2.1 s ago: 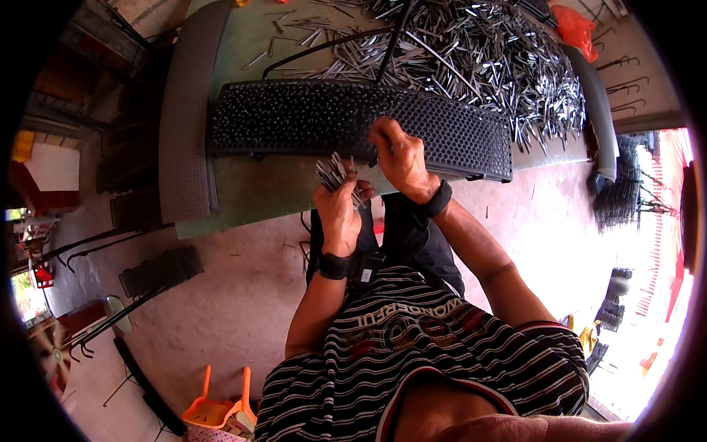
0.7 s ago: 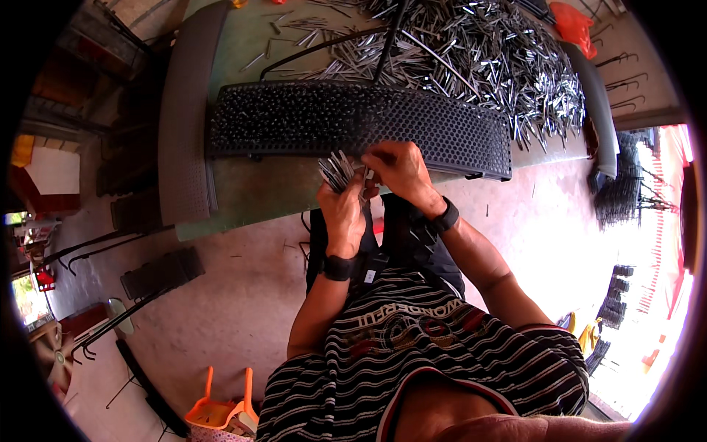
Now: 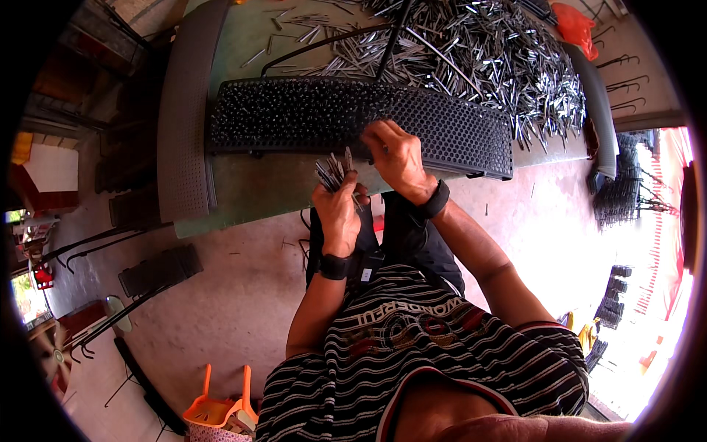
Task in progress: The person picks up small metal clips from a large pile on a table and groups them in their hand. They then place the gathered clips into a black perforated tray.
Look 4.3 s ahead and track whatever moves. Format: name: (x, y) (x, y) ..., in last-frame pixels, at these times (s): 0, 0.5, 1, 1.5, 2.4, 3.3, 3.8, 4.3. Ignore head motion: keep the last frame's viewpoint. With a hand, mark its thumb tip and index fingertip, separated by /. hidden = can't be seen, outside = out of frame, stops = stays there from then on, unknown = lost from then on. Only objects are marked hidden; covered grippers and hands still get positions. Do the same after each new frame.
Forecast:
bunch of thin metal clips: (334, 175) (348, 173) (381, 143) (378, 139) (377, 140) (374, 144) (370, 146) (368, 150)
left hand: (354, 172)/(354, 172) (373, 174)/(367, 168) (400, 147)/(399, 140) (394, 141)/(394, 140) (397, 143)/(396, 139) (395, 148)/(393, 139) (390, 147)/(391, 142) (387, 150)/(387, 144)
right hand: (371, 136)/(373, 133) (379, 145)/(381, 141) (446, 97)/(446, 93) (432, 91)/(433, 88) (441, 91)/(442, 88) (428, 88)/(431, 83) (400, 123)/(401, 123) (421, 92)/(426, 82)

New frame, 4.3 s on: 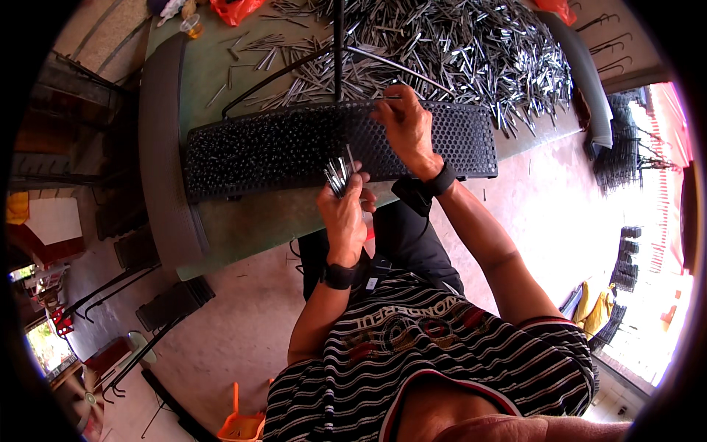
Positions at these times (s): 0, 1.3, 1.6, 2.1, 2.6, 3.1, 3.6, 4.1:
left hand: (358, 174)/(358, 166) (350, 178)/(347, 167) (350, 176)/(349, 168) (355, 178)/(351, 170) (357, 174)/(353, 165) (348, 181)/(348, 171) (345, 180)/(346, 175) (352, 179)/(352, 173)
right hand: (384, 104)/(388, 93) (375, 115)/(374, 111) (365, 136)/(370, 134) (371, 119)/(370, 113) (359, 167)/(363, 166) (379, 113)/(384, 110) (370, 124)/(372, 120) (372, 120)/(375, 117)

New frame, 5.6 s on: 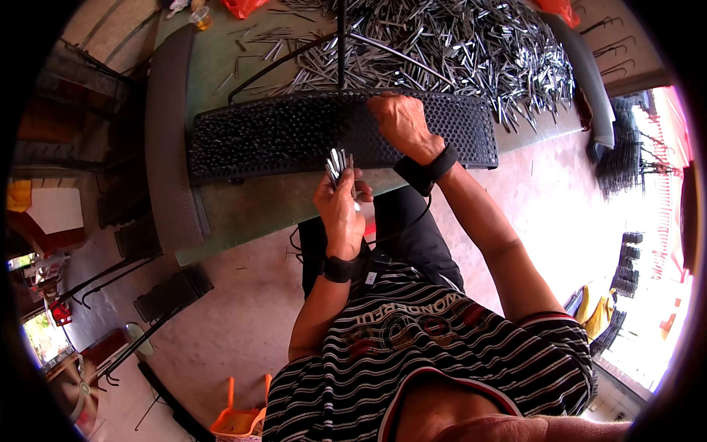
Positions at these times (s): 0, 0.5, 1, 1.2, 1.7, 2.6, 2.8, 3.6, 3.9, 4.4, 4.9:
bunch of thin metal clips: (337, 166) (346, 167) (336, 168) (334, 168) (347, 166) (331, 171) (336, 167) (351, 150) (348, 152) (358, 155) (350, 160)
left hand: (348, 168)/(351, 162) (354, 168)/(357, 164) (345, 169)/(349, 167) (344, 169)/(348, 168) (353, 167)/(359, 164) (342, 170)/(346, 169) (348, 169)/(352, 166) (360, 152)/(364, 148) (357, 153)/(361, 154) (371, 157)/(372, 156) (357, 163)/(362, 159)
right hand: (377, 108)/(375, 104) (372, 132)/(371, 129) (371, 111)/(372, 107) (366, 113)/(369, 108) (366, 137)/(366, 135) (362, 116)/(359, 112) (370, 118)/(368, 115) (392, 94)/(397, 91) (384, 97)/(386, 95) (377, 123)/(378, 125) (408, 88)/(411, 86)

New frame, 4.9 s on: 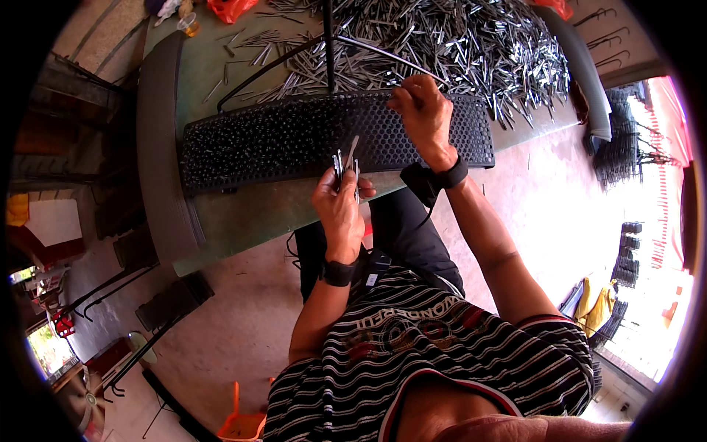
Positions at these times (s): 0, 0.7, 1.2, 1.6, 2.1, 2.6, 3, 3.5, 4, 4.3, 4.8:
bunch of thin metal clips: (344, 166) (343, 165) (348, 162) (345, 160) (346, 161) (342, 161) (347, 162) (342, 162) (345, 160) (357, 159) (354, 156)
left hand: (350, 168)/(355, 164) (354, 168)/(358, 162) (356, 164)/(361, 159) (350, 162)/(354, 158) (350, 164)/(351, 154) (345, 166)/(348, 159) (348, 165)/(349, 157) (348, 166)/(346, 159) (350, 165)/(349, 159) (364, 163)/(364, 157) (360, 162)/(363, 154)
right hand: (400, 90)/(404, 87) (367, 126)/(370, 126) (394, 91)/(399, 86) (379, 104)/(383, 100) (389, 99)/(394, 94) (369, 102)/(372, 99) (361, 139)/(364, 141) (372, 103)/(376, 100) (370, 113)/(370, 109) (372, 137)/(375, 135) (385, 98)/(394, 93)

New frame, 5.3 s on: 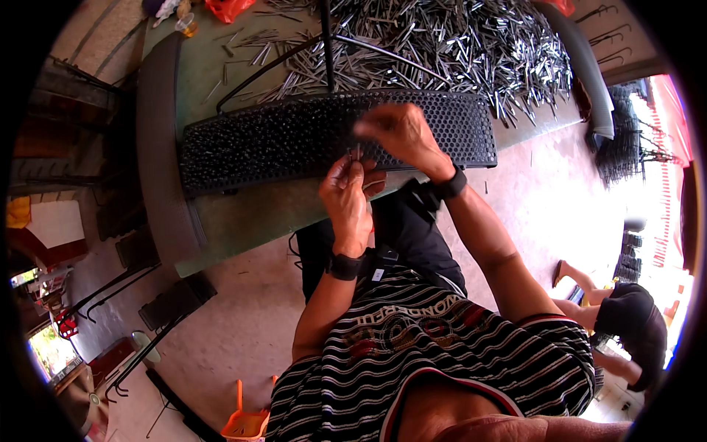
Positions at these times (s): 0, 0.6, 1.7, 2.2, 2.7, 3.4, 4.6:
left hand: (359, 162)/(362, 154) (364, 161)/(368, 151) (382, 160)/(384, 150) (371, 163)/(372, 152) (119, 110)/(120, 93) (312, 64)/(295, 39) (315, 64)/(309, 35)
right hand: (364, 135)/(366, 130) (401, 87)/(404, 86) (406, 83)/(413, 81) (421, 92)/(425, 81) (605, 128)/(609, 117) (476, 184)/(495, 129) (458, 178)/(487, 131)

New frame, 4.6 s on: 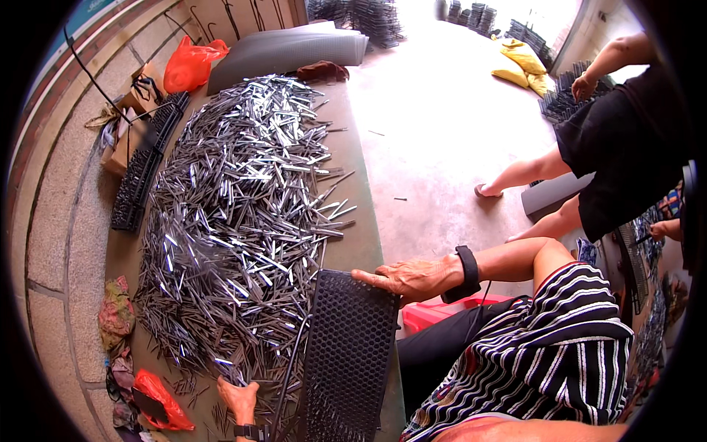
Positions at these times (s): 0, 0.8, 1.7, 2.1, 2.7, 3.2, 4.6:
bunch of thin metal clips: (230, 370) (231, 371) (239, 358) (235, 356) (195, 372) (216, 392) (220, 391)
left hand: (253, 385)/(220, 377) (247, 381)/(235, 384) (255, 372)/(245, 377) (249, 370)/(248, 381) (214, 377)/(212, 385) (217, 372)/(225, 380) (223, 379)/(223, 379)
right hand: (399, 305)/(356, 271) (396, 302)/(353, 270) (403, 294)/(357, 262) (404, 294)/(358, 261) (351, 370)/(293, 326) (184, 367)/(199, 377) (178, 338)/(185, 353)

